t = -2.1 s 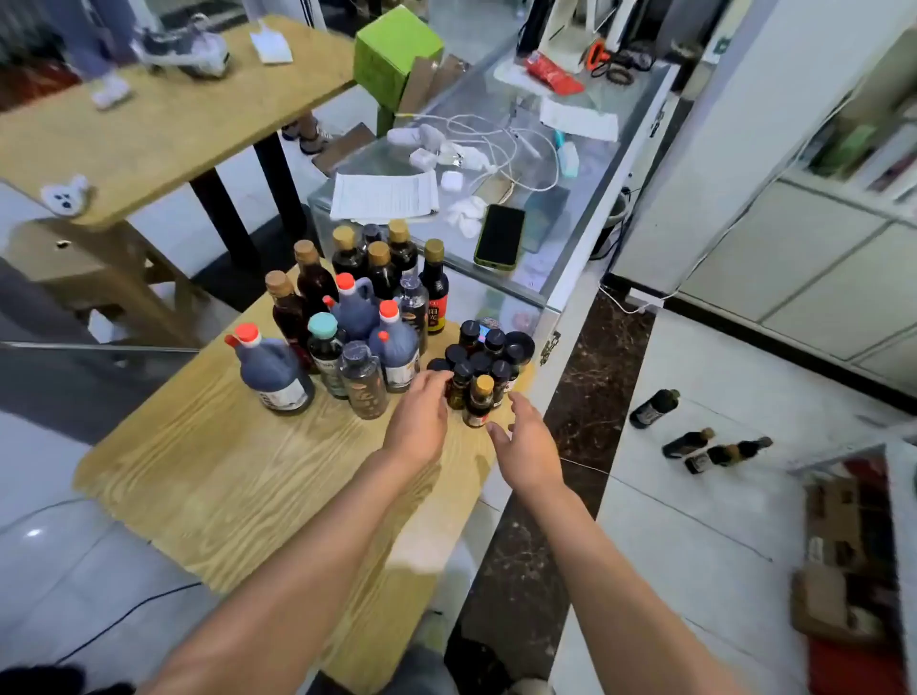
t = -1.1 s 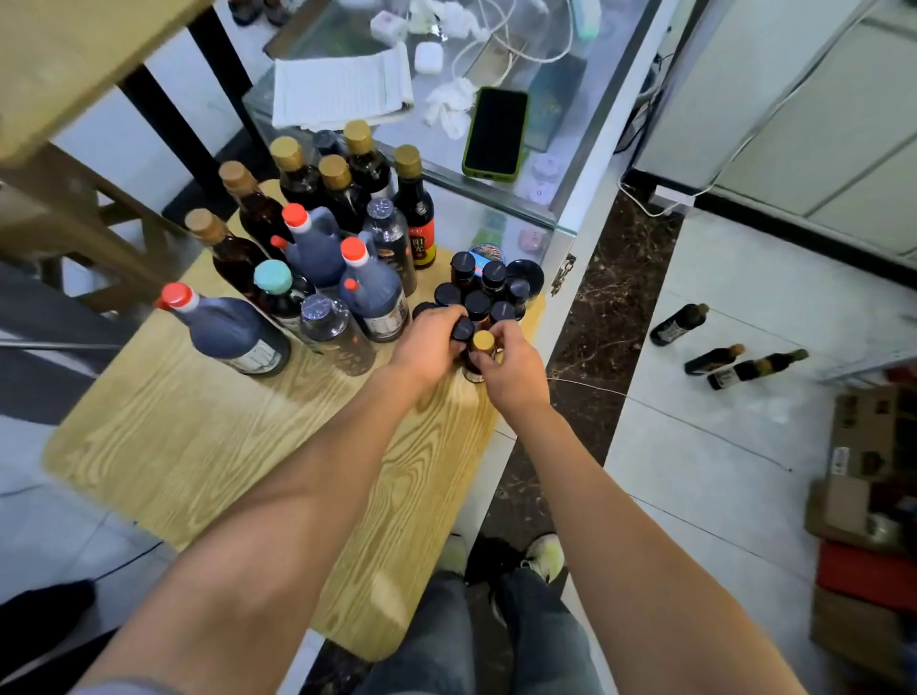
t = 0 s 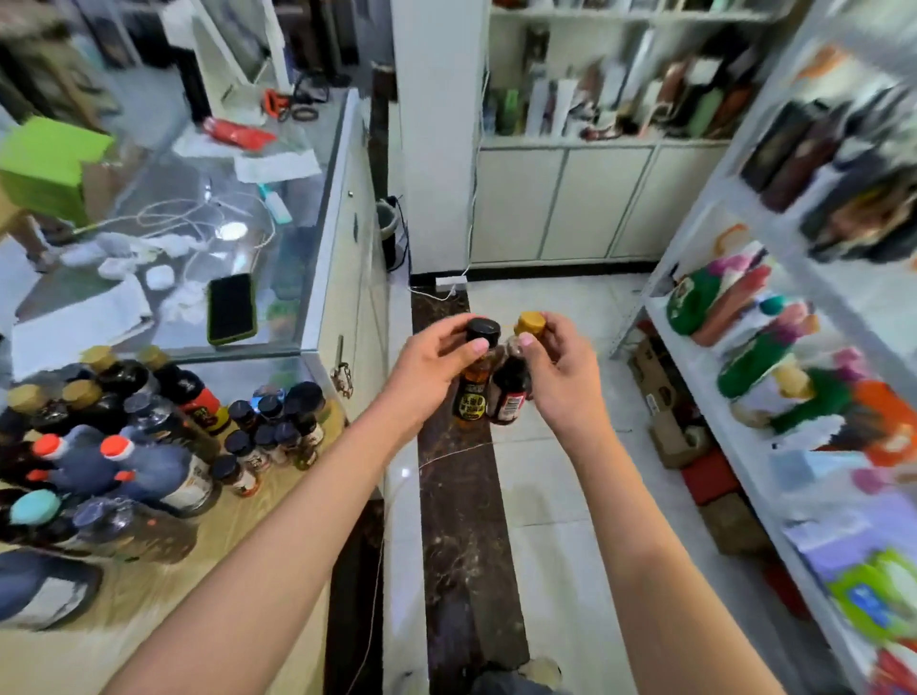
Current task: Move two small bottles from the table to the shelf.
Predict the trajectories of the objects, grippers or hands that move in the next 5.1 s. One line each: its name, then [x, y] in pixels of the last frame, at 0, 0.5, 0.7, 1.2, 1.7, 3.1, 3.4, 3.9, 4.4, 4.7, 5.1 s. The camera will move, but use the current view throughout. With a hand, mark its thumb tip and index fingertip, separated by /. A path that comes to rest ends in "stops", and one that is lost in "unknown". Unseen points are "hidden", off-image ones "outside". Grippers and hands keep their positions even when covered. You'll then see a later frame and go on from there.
small amber oil bottle with black cap: [474, 374] [876, 269] outside outside outside outside outside outside outside outside outside
half-full dark sauce bottle with gold cap: [514, 373] outside outside outside outside outside outside outside outside outside outside
left hand: [485, 343]/[489, 319] outside outside outside outside outside outside outside outside outside outside
right hand: [524, 335]/[523, 321] outside outside outside outside outside outside outside outside outside outside

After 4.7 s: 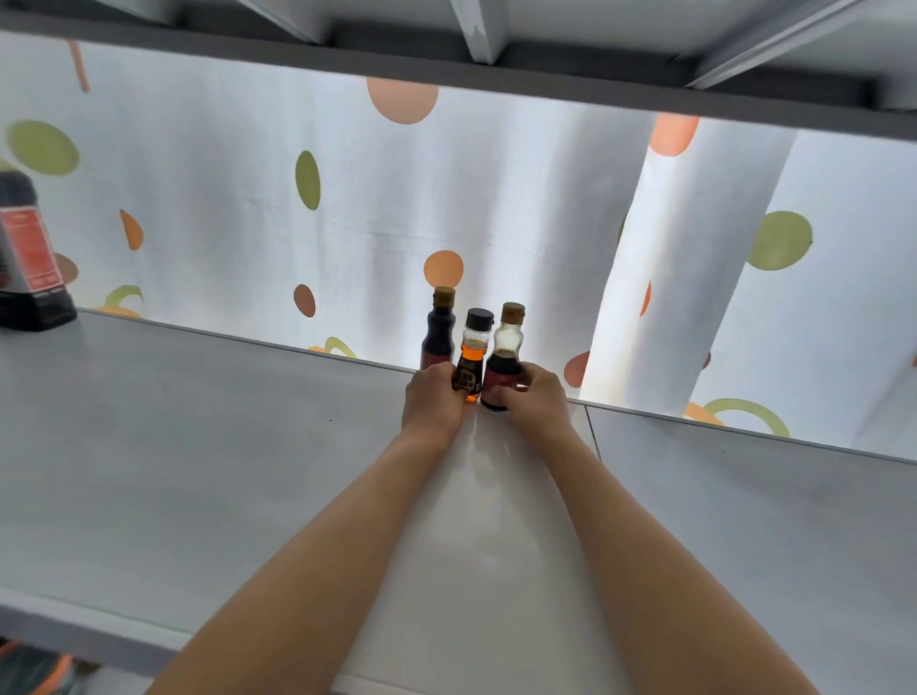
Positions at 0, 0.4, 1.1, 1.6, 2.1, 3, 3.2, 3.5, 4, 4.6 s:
small amber oil bottle with black cap: [473, 355] [470, 353] [471, 336] stops
left hand: [462, 388]/[461, 390] [458, 382]/[459, 379] [457, 395]/[458, 394] [506, 480]/[505, 450] outside unknown
right hand: [487, 395]/[494, 377] [488, 389]/[494, 369] [519, 424]/[516, 395] [537, 522]/[550, 479] outside unknown

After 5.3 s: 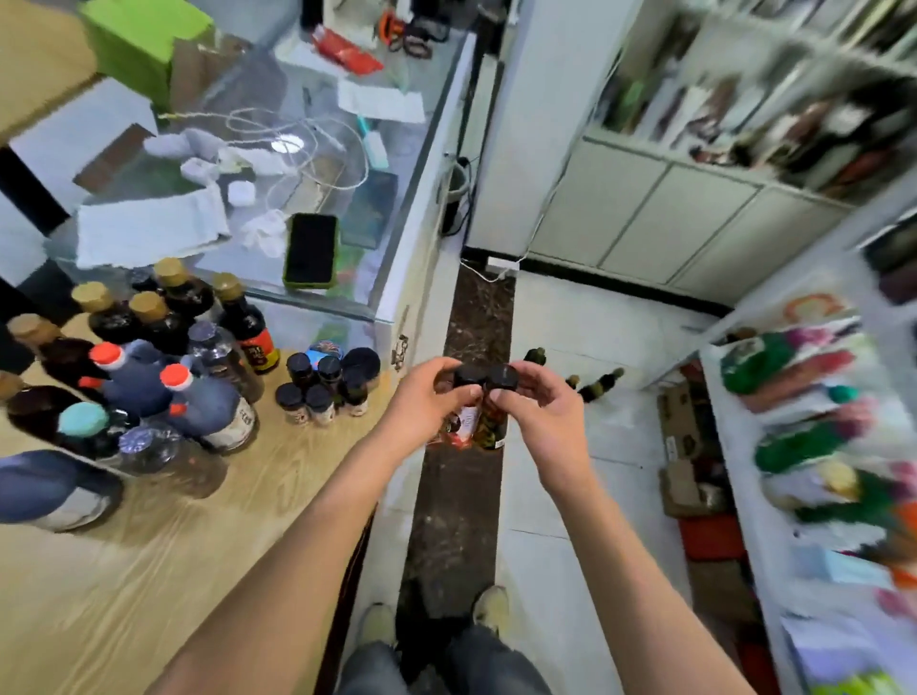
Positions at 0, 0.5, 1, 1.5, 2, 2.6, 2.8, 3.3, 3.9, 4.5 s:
red spice jar with black cap: [463, 408] [841, 418] outside outside outside outside outside outside outside outside
small amber oil bottle with black cap: [494, 410] [876, 434] outside outside outside outside outside outside outside outside
left hand: [479, 393]/[468, 374] [874, 409]/[875, 381] outside outside outside outside outside outside outside outside
right hand: [496, 397]/[504, 371] outside outside outside outside outside outside outside outside outside

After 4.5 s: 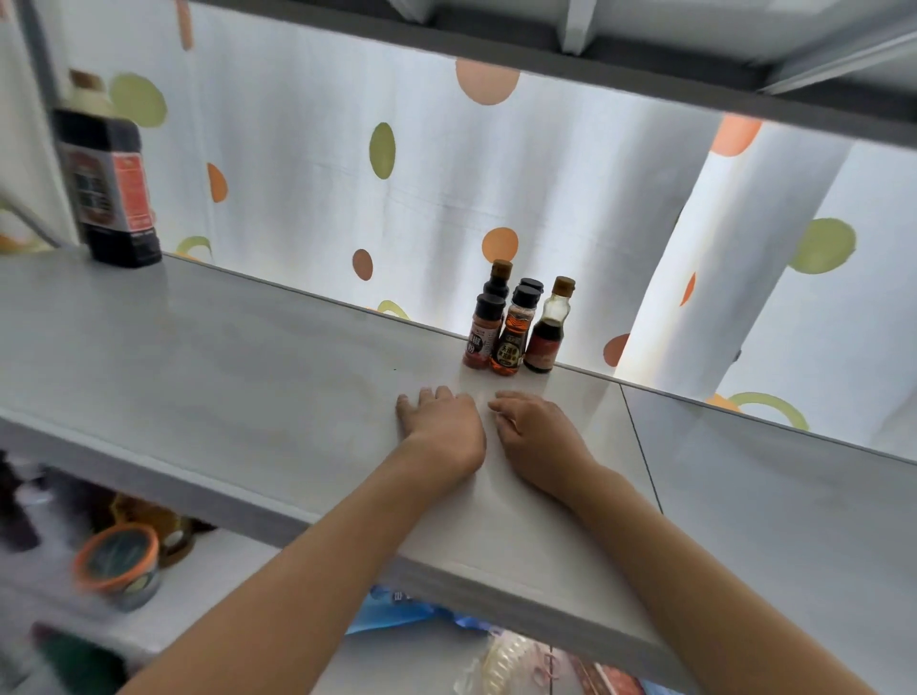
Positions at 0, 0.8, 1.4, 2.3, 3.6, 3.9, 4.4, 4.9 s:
left hand: [467, 413]/[457, 395] outside unknown
right hand: [503, 417]/[493, 406] outside unknown

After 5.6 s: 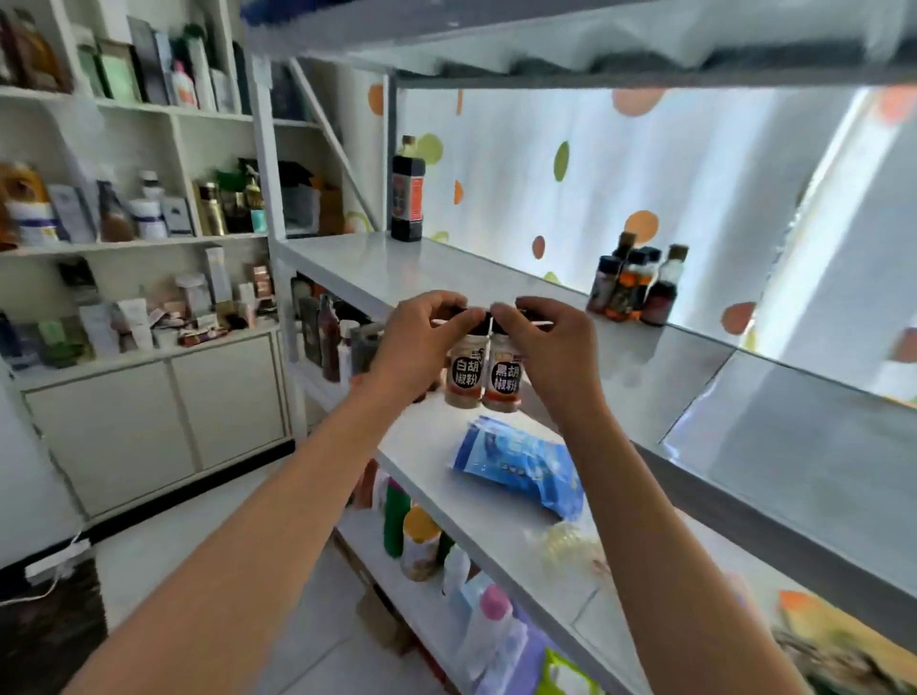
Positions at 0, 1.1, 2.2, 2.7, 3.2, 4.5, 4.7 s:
white pepper shaker with black cap: [467, 363] [612, 303] [590, 290] [591, 288] [591, 289] hidden hidden
black pepper shaker with black cap: [504, 365] [630, 299] [644, 296] [644, 296] [642, 294] hidden hidden
left hand: [480, 308]/[470, 301] [624, 280]/[626, 269] [592, 305]/[583, 287] [590, 305]/[586, 289] [588, 313]/[562, 297] [65, 542]/[82, 472] outside
right hand: [496, 301]/[510, 301] [639, 279]/[649, 270] [627, 315]/[650, 311] [631, 314]/[653, 310] [628, 328]/[653, 321] [69, 540]/[122, 468] outside

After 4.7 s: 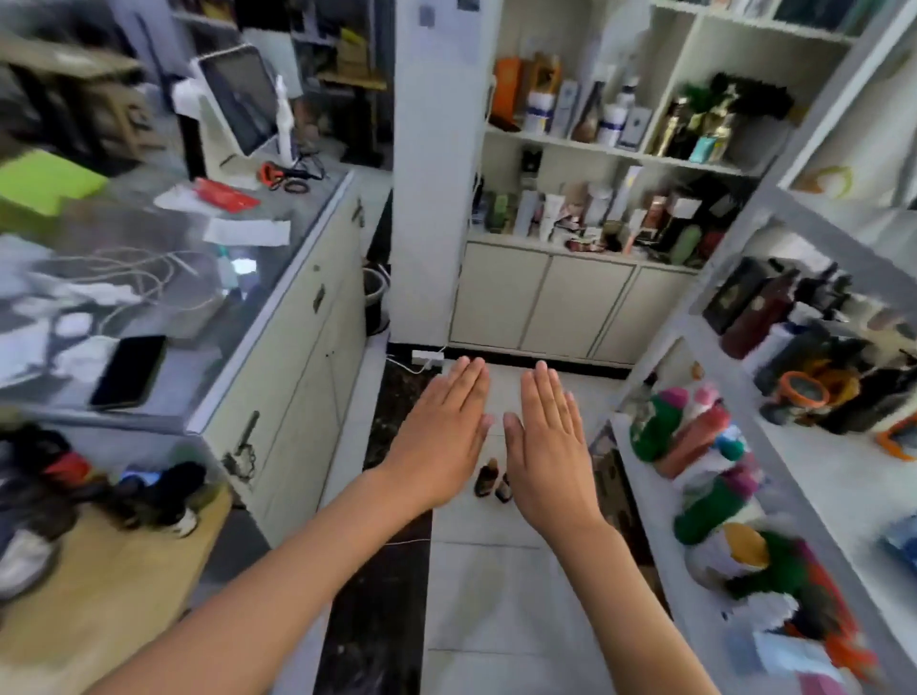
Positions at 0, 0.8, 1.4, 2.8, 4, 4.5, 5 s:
small amber oil bottle with black cap: hidden [86, 498] [125, 494] [486, 402] outside outside outside
small dark sauce bottle with white label: [172, 516] [172, 516] [167, 516] [532, 411] outside outside outside
left hand: [492, 407]/[488, 355] [65, 512]/[84, 482] [109, 499]/[124, 478] [502, 373]/[498, 340] outside outside outside
right hand: [514, 414]/[531, 366] [135, 507]/[147, 477] [146, 516]/[148, 501] [538, 393]/[553, 368] outside outside outside

